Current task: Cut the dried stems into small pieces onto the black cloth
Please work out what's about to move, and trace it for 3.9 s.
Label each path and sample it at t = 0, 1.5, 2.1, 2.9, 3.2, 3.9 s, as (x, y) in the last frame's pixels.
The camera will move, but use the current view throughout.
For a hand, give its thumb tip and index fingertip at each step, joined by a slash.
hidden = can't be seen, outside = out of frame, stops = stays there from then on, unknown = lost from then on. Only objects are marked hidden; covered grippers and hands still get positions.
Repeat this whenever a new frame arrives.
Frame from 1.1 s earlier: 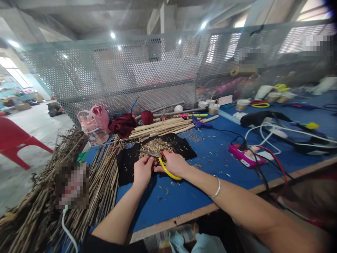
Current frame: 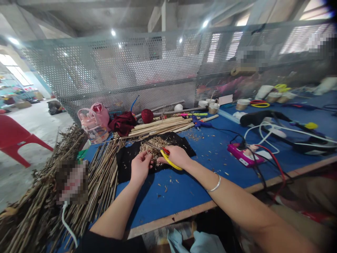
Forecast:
yellow and red scissors: (163, 153) (161, 156) (160, 156) (161, 159) (162, 159) (161, 156)
left hand: (154, 153)/(151, 150) (152, 152)/(152, 152) (154, 154)/(154, 155) stops
right hand: (158, 160)/(166, 156) (155, 168)/(162, 151) (155, 168)/(162, 149) (154, 166)/(164, 157) (155, 166)/(164, 158) (155, 168)/(163, 154)

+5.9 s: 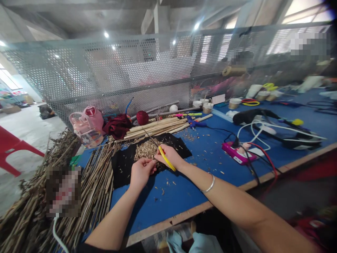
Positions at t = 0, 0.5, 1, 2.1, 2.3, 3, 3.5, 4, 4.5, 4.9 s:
yellow and red scissors: (161, 150) (162, 150) (157, 157) (157, 162) (157, 162) (160, 153) (163, 149) (162, 149) (157, 158) (157, 159)
short dried stem piece: (155, 161) (156, 162) (145, 156) (148, 161) (148, 161) (151, 162) (156, 162) (154, 161) (145, 157) (145, 158)
left hand: (157, 161)/(154, 164) (159, 163)/(159, 167) (147, 154)/(148, 157) (148, 158)/(150, 164) (149, 157)/(149, 163) (152, 157)/(152, 163) (158, 164)/(159, 168) (155, 160)/(157, 167) (147, 155)/(149, 159) (147, 157)/(150, 161)
right hand: (156, 158)/(158, 156) (156, 159)/(158, 155) (152, 169)/(159, 157) (151, 172)/(159, 161) (151, 172)/(160, 163) (155, 157)/(160, 157) (156, 158)/(159, 154) (154, 157)/(159, 153) (152, 173)/(158, 158) (149, 174)/(158, 157)

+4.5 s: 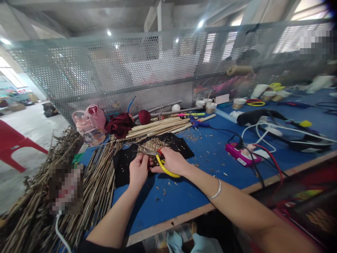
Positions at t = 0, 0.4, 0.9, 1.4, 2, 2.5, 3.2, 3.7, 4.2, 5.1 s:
yellow and red scissors: (159, 157) (159, 158) (158, 161) (160, 159) (160, 155) (165, 149) (161, 154) (159, 160) (158, 161) (170, 166)
short dried stem piece: (147, 156) (147, 157) (148, 158) (151, 159) (156, 161) (157, 161) (148, 156) (147, 159) (147, 158) hidden
left hand: (149, 154)/(150, 158) (149, 156)/(152, 160) (148, 156)/(150, 165) (150, 157)/(153, 160) (158, 163)/(159, 170) (158, 161)/(160, 169) (150, 155)/(152, 161) (149, 156)/(151, 161) (147, 157)/(150, 164) (149, 157)/(146, 156)
right hand: (153, 172)/(160, 157) (151, 173)/(160, 157) (151, 171)/(161, 160) (153, 166)/(163, 162) (157, 160)/(159, 159) (158, 157)/(159, 155) (155, 163)/(160, 153) (152, 175)/(159, 159) (151, 173)/(160, 161) (162, 171)/(173, 172)

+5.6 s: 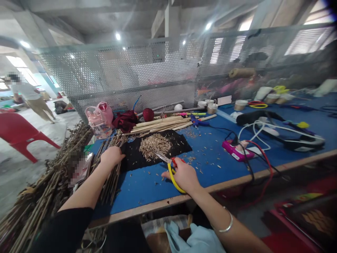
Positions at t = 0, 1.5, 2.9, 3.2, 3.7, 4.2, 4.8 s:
yellow and red scissors: (170, 166) (169, 166) (163, 145) (155, 146) (163, 141) (167, 140) (168, 139)
dried stem: hidden (128, 148) (140, 143) (144, 150) (136, 147) (119, 137) (120, 140)
pale dried stem: hidden hidden (143, 150) (152, 165) (154, 152) hidden hidden
right hand: (164, 172)/(174, 168) (164, 173)/(174, 167) (154, 150)/(159, 153) (145, 155)/(150, 154) (151, 151)/(157, 148) (156, 142)/(161, 144) (158, 139)/(162, 145)

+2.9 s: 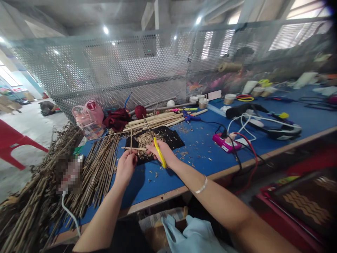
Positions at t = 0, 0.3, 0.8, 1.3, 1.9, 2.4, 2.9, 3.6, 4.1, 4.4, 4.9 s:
yellow and red scissors: (155, 142) (147, 144) (155, 138) (159, 137) (160, 135) (158, 131) (158, 132) (152, 139) (155, 145) (155, 145) (159, 139)
dried stem: (131, 142) (136, 148) (128, 145) (110, 137) (111, 140) (139, 143) (150, 164) (149, 151) (152, 164) (154, 166) (153, 167)
pale dried stem: (135, 148) (145, 162) (147, 150) hidden hidden hidden hidden hidden hidden hidden hidden
left hand: (136, 155)/(137, 153) (139, 158)/(143, 160) (136, 156)/(136, 155) (118, 150)/(112, 149) (115, 152)/(115, 155) (140, 142)/(143, 143) (153, 148)/(157, 149) (142, 137)/(141, 138) (149, 144)/(149, 147) (151, 146)/(150, 150) (150, 145)/(149, 150)
right hand: (146, 147)/(152, 150) (137, 153)/(143, 152) (143, 149)/(150, 145) (148, 140)/(153, 141) (150, 137)/(154, 142) (150, 133)/(155, 137) (150, 139)/(155, 137) (146, 151)/(152, 146) (150, 154)/(155, 148) (149, 154)/(154, 148) (152, 148)/(158, 144)

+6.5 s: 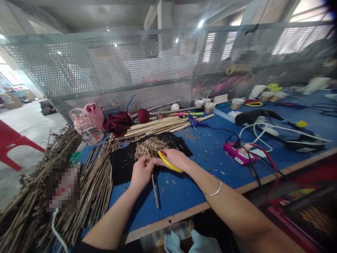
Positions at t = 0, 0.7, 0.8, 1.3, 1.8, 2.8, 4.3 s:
dried stem: (155, 188) (155, 189) (155, 190) (151, 190) (160, 183) (161, 181) (158, 184)
left hand: (157, 159)/(153, 166) (155, 159)/(155, 166) (155, 159)/(154, 167) (150, 157)/(153, 164) (153, 157)/(155, 161) (154, 157)/(155, 162) (152, 157)/(155, 159)

